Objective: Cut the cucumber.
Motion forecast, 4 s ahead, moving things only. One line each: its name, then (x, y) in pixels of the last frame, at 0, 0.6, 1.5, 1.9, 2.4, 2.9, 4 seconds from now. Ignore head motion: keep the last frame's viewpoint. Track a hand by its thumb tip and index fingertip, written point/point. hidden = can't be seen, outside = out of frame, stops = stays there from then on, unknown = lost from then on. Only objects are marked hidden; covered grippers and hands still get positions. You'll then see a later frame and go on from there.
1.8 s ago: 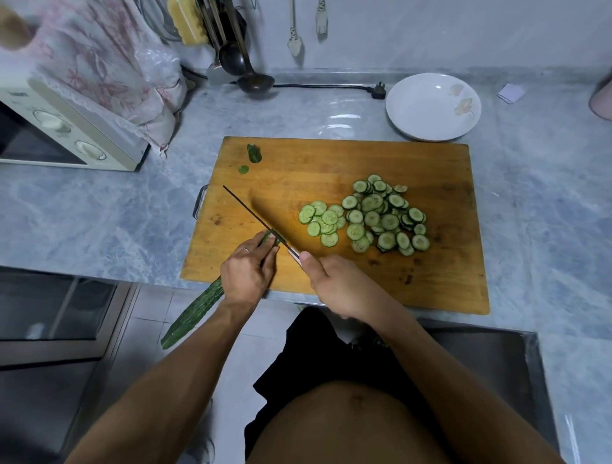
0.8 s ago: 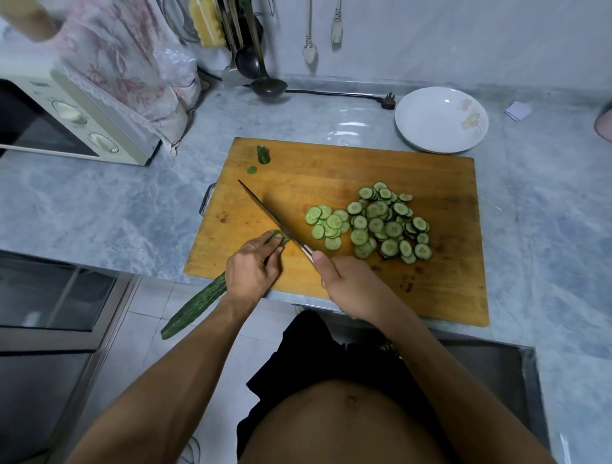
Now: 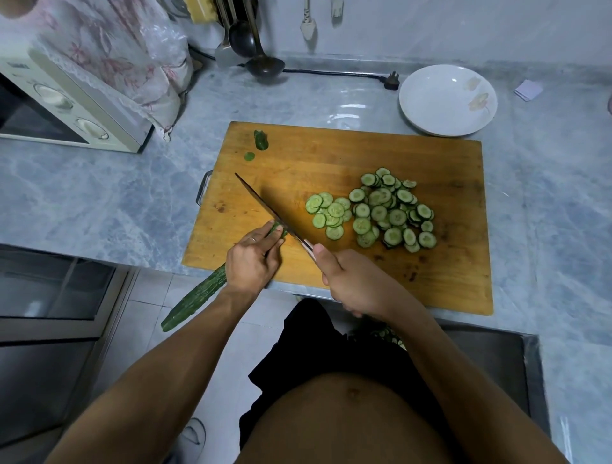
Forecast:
kitchen cleaver: (281, 219) (279, 216) (279, 222) (283, 219) (293, 210) (282, 223) (301, 209)
right hand: (314, 241)/(327, 285) (308, 239)/(319, 276) (315, 250)/(336, 291) (315, 239)/(333, 282) (319, 236)/(332, 279) (317, 252)/(335, 292) (329, 234)/(338, 275)

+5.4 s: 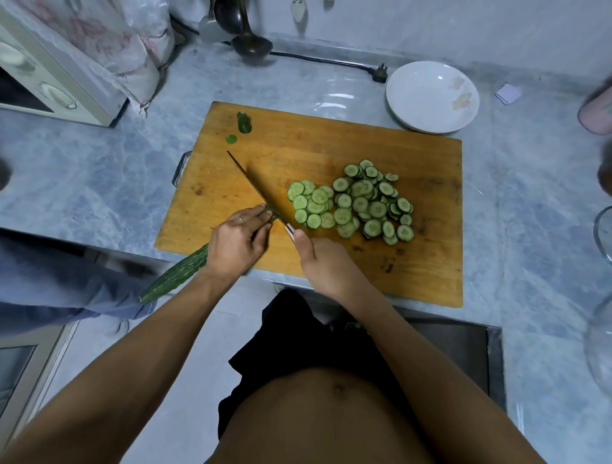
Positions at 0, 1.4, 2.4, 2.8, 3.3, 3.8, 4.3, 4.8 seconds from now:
kitchen cleaver: (265, 200) (258, 201) (261, 208) (256, 204) (269, 192) (296, 179) (331, 212) (341, 209)
long green cucumber: (203, 256) (198, 259) (198, 259) (198, 258) (199, 259) (213, 248) (248, 253) (231, 258)
pile of cucumber slices: (356, 203) (356, 203) (356, 203) (356, 203) (356, 203) (364, 197) (386, 206) (386, 206)
left hand: (266, 225)/(268, 215) (263, 226)/(266, 218) (264, 224)/(263, 220) (262, 222)/(263, 220) (262, 228)/(265, 216) (258, 201)/(263, 188) (327, 199)/(340, 189) (306, 179)/(320, 165)
right hand: (296, 229)/(308, 270) (291, 226)/(310, 266) (298, 239)/(317, 277) (291, 233)/(313, 271) (300, 220)/(313, 261) (331, 222)/(355, 241) (337, 239)/(358, 235) (355, 240)/(372, 248)

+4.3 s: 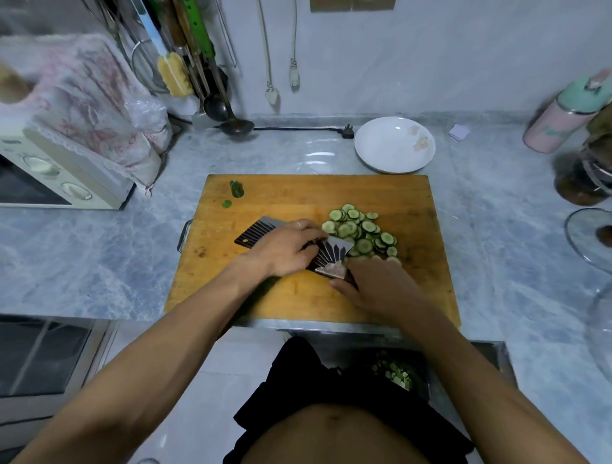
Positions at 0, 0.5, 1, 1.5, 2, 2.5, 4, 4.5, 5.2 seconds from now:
kitchen cleaver: (320, 254) (329, 249) (285, 246) (271, 239) (291, 244) (304, 231) (266, 243) (282, 233) (268, 242)
long green cucumber: (251, 301) (236, 309) (221, 316) (202, 288) (207, 298) (213, 295) stops
pile of cucumber slices: (359, 234) (359, 234) (359, 234) (359, 234) (345, 238) stops
left hand: (316, 243)/(326, 233) (294, 228)/(305, 215) (266, 280)/(268, 271) (255, 265)/(259, 253) (262, 267)/(264, 257) (267, 269)/(271, 258) stops
right hand: (329, 277)/(349, 271) (345, 276)/(363, 281) (318, 273)/(342, 301) (299, 263)/(310, 294) (313, 258)/(322, 294) (327, 243)/(333, 283) (293, 270)/(305, 305) (303, 256)/(309, 293) (297, 270)/(313, 308)

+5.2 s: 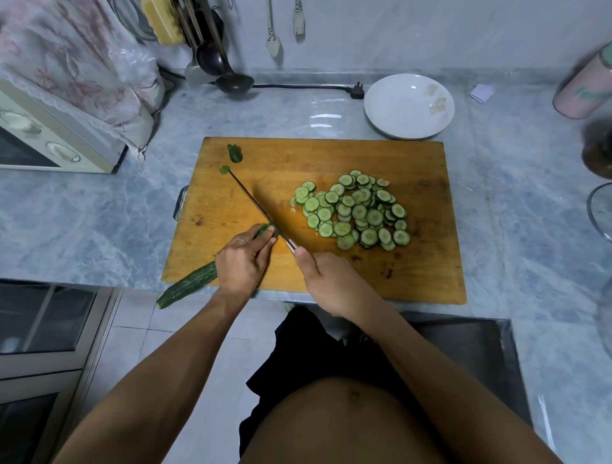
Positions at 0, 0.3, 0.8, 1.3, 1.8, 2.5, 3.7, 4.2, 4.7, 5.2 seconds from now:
kitchen cleaver: (267, 213) (262, 215) (273, 212) (264, 221) (266, 212) (261, 219) (280, 206) (259, 221) (257, 216) (276, 210)
right hand: (297, 244)/(313, 283) (287, 241)/(299, 279) (301, 238)/(318, 277) (294, 250)/(307, 287) (291, 240)/(298, 274) (292, 250)/(306, 285) (307, 233)/(318, 270) (291, 253)/(308, 287) (281, 243)/(289, 275) (304, 239)/(315, 277)

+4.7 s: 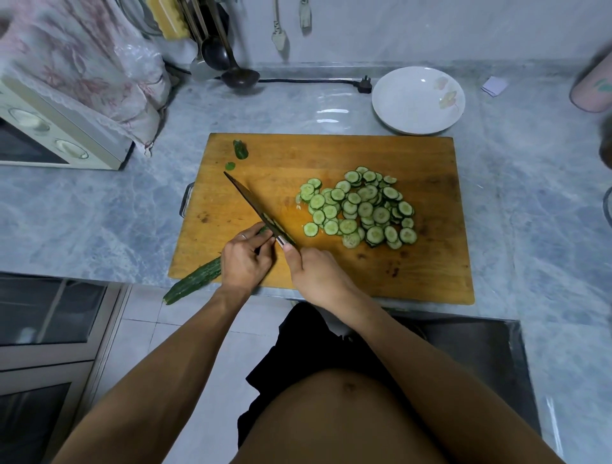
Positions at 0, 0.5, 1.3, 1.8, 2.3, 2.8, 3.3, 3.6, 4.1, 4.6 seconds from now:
kitchen cleaver: (262, 213) (281, 207) (262, 214) (289, 208) (262, 221) (260, 212) (273, 207) (265, 218) (262, 215) (259, 209)
right hand: (286, 240)/(293, 272) (309, 237)/(319, 275) (289, 240)/(300, 275) (313, 238)/(324, 276) (294, 254)/(311, 289) (288, 240)/(298, 278) (298, 235)/(312, 274) (295, 246)/(310, 285) (292, 242)/(310, 284) (287, 236)/(302, 276)

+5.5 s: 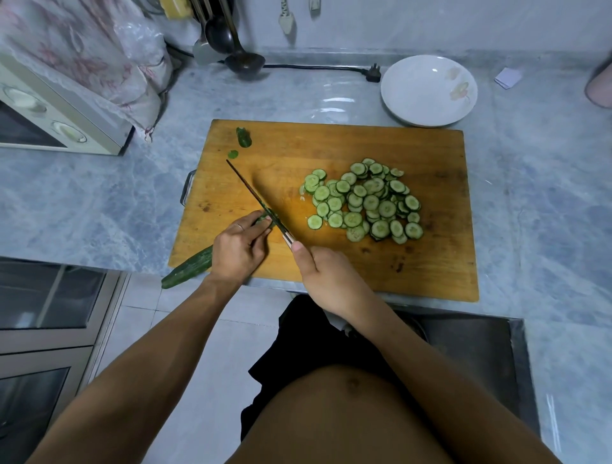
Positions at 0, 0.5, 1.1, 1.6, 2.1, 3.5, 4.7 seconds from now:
kitchen cleaver: (265, 207) (264, 213) (260, 206) (282, 197) (261, 212) (258, 214) (276, 207)
right hand: (293, 239)/(308, 276) (291, 245)/(305, 280) (282, 229)/(290, 267) (306, 226)/(315, 270) (293, 244)/(309, 281) (288, 247)/(303, 286) (305, 235)/(325, 268)

